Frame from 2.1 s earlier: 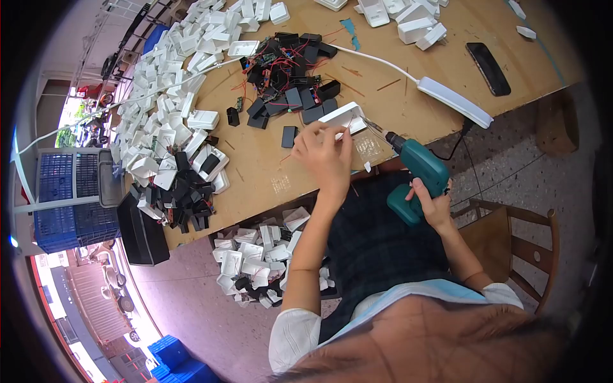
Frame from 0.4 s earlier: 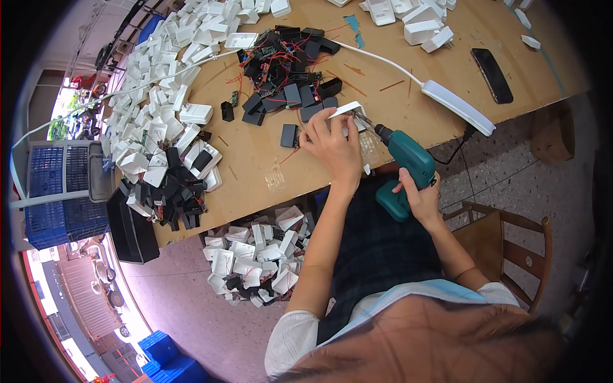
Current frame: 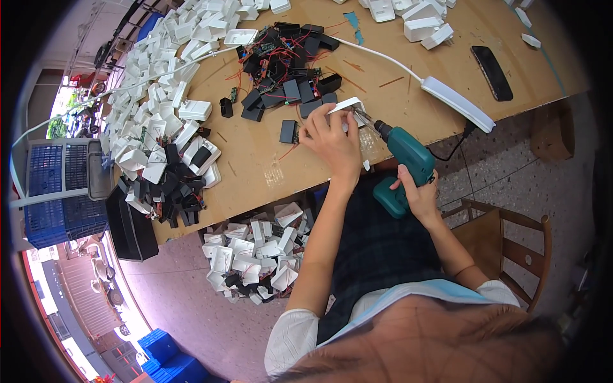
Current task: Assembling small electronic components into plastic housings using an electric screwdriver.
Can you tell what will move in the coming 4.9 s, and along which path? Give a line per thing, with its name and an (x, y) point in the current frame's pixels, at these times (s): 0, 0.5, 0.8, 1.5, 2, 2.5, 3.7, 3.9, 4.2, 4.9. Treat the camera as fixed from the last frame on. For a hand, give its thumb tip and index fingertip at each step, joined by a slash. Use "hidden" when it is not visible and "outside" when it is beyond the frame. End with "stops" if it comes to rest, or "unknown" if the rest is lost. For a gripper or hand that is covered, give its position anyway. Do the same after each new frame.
teal pistol-grip electric tool: (410, 157) (409, 158) (429, 171) (451, 175) (446, 166) (445, 162) (448, 164) (452, 165) (449, 164) (445, 166)
white plastic housing: (348, 113) (347, 111) (347, 110) (344, 109) (132, 136) (99, 129) (233, 91) (229, 96) (121, 127) (150, 235)
black module with red wires: (289, 132) (289, 132) (289, 132) (290, 132) hidden hidden hidden (223, 99) (107, 137) hidden
black module with red wires: (252, 113) (252, 113) (252, 113) (252, 113) (252, 113) (252, 113) (261, 133) stops
right hand: (399, 165)/(397, 163) (399, 166)/(396, 160) (416, 181)/(412, 173) (441, 186)/(434, 175) (437, 177)/(429, 166) (436, 173)/(431, 160) (438, 176)/(432, 163) (442, 176)/(436, 163) (439, 175)/(431, 162) (432, 178)/(432, 160)

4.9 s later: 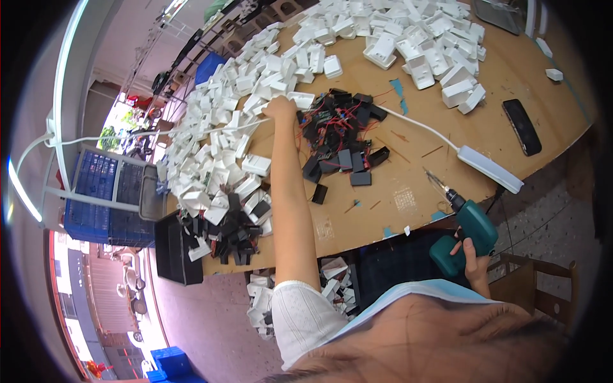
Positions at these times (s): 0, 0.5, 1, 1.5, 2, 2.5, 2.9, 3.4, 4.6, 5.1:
teal pistol-grip electric tool: (476, 227) (483, 228) (485, 232) (478, 235) (474, 237) (465, 244) (459, 240) (452, 231) (451, 225) (450, 225)
white plastic housing: (300, 101) (306, 104) (390, 192) (390, 192) (390, 192) (390, 192) (390, 192) (392, 190) stops
black module with red wires: (319, 194) (319, 194) (317, 191) (316, 189) (323, 206) (332, 229) (339, 227) stops
left hand: (290, 100)/(281, 102) (295, 101)/(292, 92) (338, 173)/(329, 169) (281, 186)/(277, 189) (274, 217)/(273, 218) (378, 211)/(375, 209) (397, 209)/(394, 207) (393, 197)/(390, 192) stops
right hand: (464, 238)/(466, 221) (472, 239)/(465, 222) (475, 244)/(467, 228) (467, 250)/(463, 235) (463, 251)/(460, 246) (455, 258)/(457, 241) (451, 254)/(453, 237) (444, 245)/(451, 232) (441, 238)/(447, 229) (442, 238)/(445, 232)

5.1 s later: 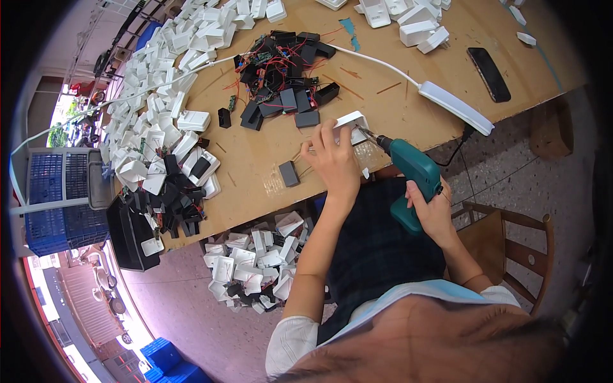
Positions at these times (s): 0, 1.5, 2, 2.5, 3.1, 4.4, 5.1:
teal pistol-grip electric tool: (416, 168) (413, 173) (414, 173) (421, 176) (429, 182) (415, 172) (412, 168)
right hand: (408, 181)/(410, 176) (405, 187)/(403, 182) (407, 186)/(403, 183) (412, 188)/(407, 183) (421, 196)/(415, 188) (407, 184)/(407, 179) (405, 179)/(405, 175)

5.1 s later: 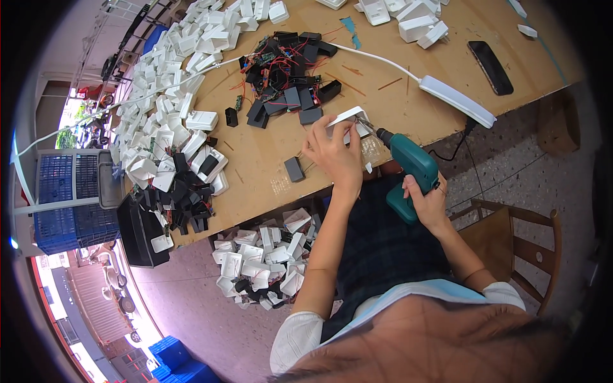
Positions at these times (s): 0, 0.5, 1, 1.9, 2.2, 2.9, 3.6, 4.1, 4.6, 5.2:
teal pistol-grip electric tool: (415, 162) (415, 163) (416, 164) (436, 175) (446, 180) (452, 167) (453, 158) (448, 157) (455, 165) (462, 172)
white plastic housing: (349, 124) (349, 124) (350, 124) (351, 124) (351, 122) (229, 132) hidden hidden hidden hidden
black module with red wires: (294, 169) (294, 169) (294, 169) (294, 169) (295, 168) (256, 171) hidden hidden hidden hidden
white plastic housing: hidden hidden hidden hidden hidden hidden hidden (201, 46) (340, 134) (327, 137)
left hand: (353, 128)/(349, 126) (352, 128)/(349, 126) (353, 128)/(349, 125) (351, 128)/(349, 128) (352, 126)/(349, 125) (236, 150)/(213, 135) (210, 48)/(211, 41) (200, 45)/(196, 42) (321, 136)/(314, 124) (314, 128)/(316, 111)
right hand: (408, 173)/(408, 169) (407, 174)/(406, 173) (408, 174)/(404, 174) (428, 187)/(421, 179) (438, 193)/(429, 182) (445, 181)/(437, 168) (442, 171)/(437, 160) (442, 169)/(435, 157) (449, 178)/(437, 163) (455, 187)/(443, 172)

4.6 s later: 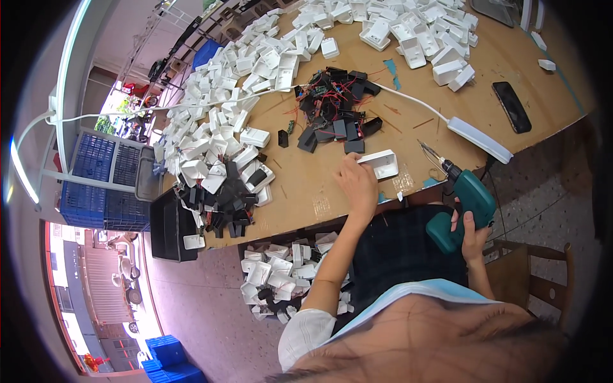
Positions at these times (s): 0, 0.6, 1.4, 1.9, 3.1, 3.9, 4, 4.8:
teal pistol-grip electric tool: (474, 197) (480, 204) (478, 205) (458, 213) (433, 196) stops
black module with red wires: hidden hidden (310, 139) (320, 202) (326, 202) stops
left hand: (361, 165)/(357, 154) (357, 158)/(360, 143) (263, 132)/(267, 133) (364, 178)/(360, 176) (377, 170)/(374, 170) stops
right hand: (468, 209)/(459, 196) (473, 217)/(464, 203) (469, 218)/(460, 204) (451, 226)/(444, 214) (427, 207)/(429, 198) (427, 203)/(425, 201) (426, 204)/(425, 202) (427, 204)/(424, 210)

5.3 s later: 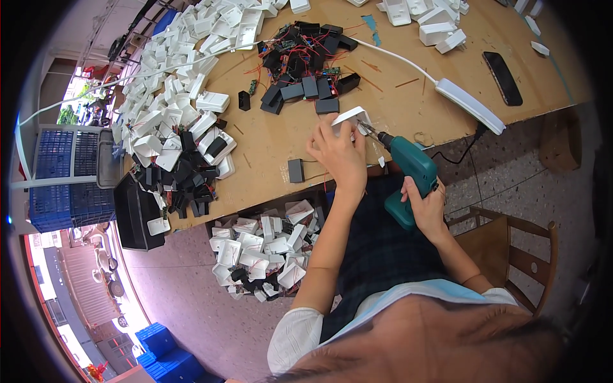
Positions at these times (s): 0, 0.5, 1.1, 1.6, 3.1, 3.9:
teal pistol-grip electric tool: (414, 165) (415, 167) (439, 176) (447, 179) (415, 162) (415, 161)
left hand: (355, 133)/(351, 130) (355, 133)/(351, 130) (354, 132)/(351, 129) (311, 170)/(324, 155) (354, 128)/(348, 127) (355, 127)/(349, 127)
right hand: (407, 176)/(407, 177) (407, 179)/(407, 172) (429, 190)/(422, 181) (438, 193)/(431, 183) (407, 175)/(408, 168) (408, 172)/(407, 171)

